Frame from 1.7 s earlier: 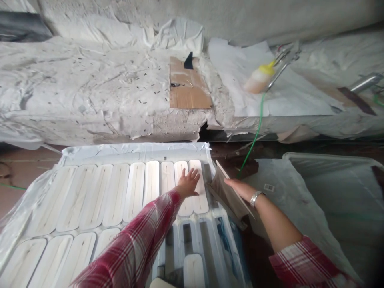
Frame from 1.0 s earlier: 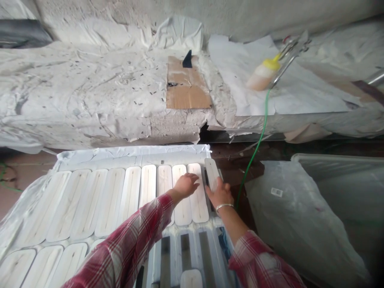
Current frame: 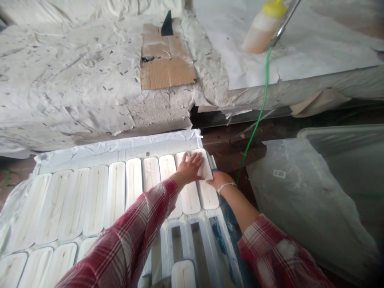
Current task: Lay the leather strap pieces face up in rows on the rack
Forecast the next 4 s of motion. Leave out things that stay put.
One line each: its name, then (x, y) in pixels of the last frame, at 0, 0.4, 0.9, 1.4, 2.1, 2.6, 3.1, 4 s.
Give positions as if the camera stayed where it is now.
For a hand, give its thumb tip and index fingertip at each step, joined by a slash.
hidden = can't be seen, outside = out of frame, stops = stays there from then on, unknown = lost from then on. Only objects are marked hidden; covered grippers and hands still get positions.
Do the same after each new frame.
left hand: (203, 178)/(203, 159) (205, 178)/(204, 159) (189, 179)/(189, 159) (186, 177)/(187, 158) (165, 229)/(170, 214) (141, 257)/(144, 239) (119, 260)/(123, 240) outside
right hand: (208, 182)/(213, 180) (209, 187)/(207, 176) (196, 200)/(192, 188) (197, 220)/(194, 213) (175, 165)/(170, 159) (166, 166)/(163, 160) (134, 174)/(134, 167) outside/(158, 273)

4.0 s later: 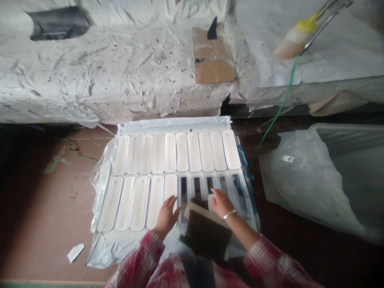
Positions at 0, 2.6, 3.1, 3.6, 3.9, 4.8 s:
white oblong leather piece with dark flap: (206, 228) (243, 191) (245, 192) (245, 202) (245, 203) (248, 203)
right hand: (214, 201)/(209, 192) (241, 196)/(245, 190) (244, 202)/(254, 197) (251, 216)/(254, 215) (251, 217)/(253, 221) (252, 215)/(258, 224)

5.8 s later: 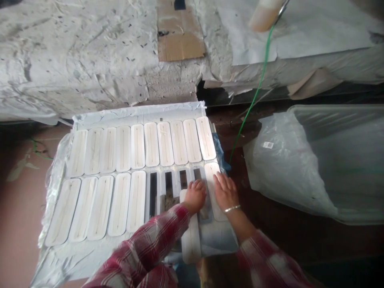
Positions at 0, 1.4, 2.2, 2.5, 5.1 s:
white oblong leather piece with dark flap: (191, 234) (220, 191) (203, 191) (201, 193) hidden
left hand: (204, 194)/(207, 187) (208, 212)/(206, 197) (194, 192)/(194, 190) (196, 188)/(194, 194) outside

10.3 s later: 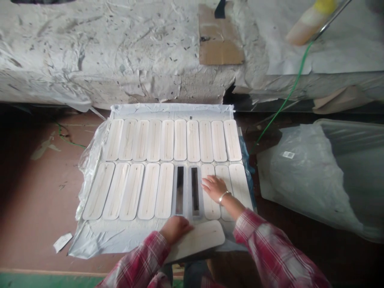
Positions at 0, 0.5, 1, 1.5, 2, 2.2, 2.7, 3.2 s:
white oblong leather piece with dark flap: (197, 240) (175, 226) (203, 202) (199, 185) (192, 188) stops
left hand: (193, 227)/(187, 232) (167, 210)/(169, 219) (204, 199)/(209, 204) (194, 189)/(197, 186) (187, 184)/(184, 190) (188, 186)/(184, 193) (189, 186)/(187, 193) (195, 187)/(192, 183)
right hand: (205, 183)/(204, 178) (202, 219)/(209, 201) (200, 203)/(209, 191) (194, 186)/(204, 176) (192, 194)/(199, 185) (198, 200)/(199, 199) (200, 198)/(201, 197) (200, 206)/(203, 208)

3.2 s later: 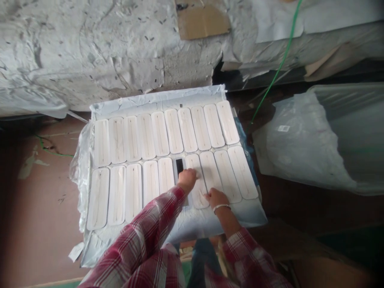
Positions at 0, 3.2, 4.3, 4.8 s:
white oblong leather piece with dark flap: (196, 182) (177, 181) stops
white oblong leather piece with dark flap: hidden (171, 186) (185, 174) (182, 185)
left hand: (197, 178)/(194, 174) (170, 201)/(175, 191) (182, 191)/(185, 197) (179, 195)/(178, 197)

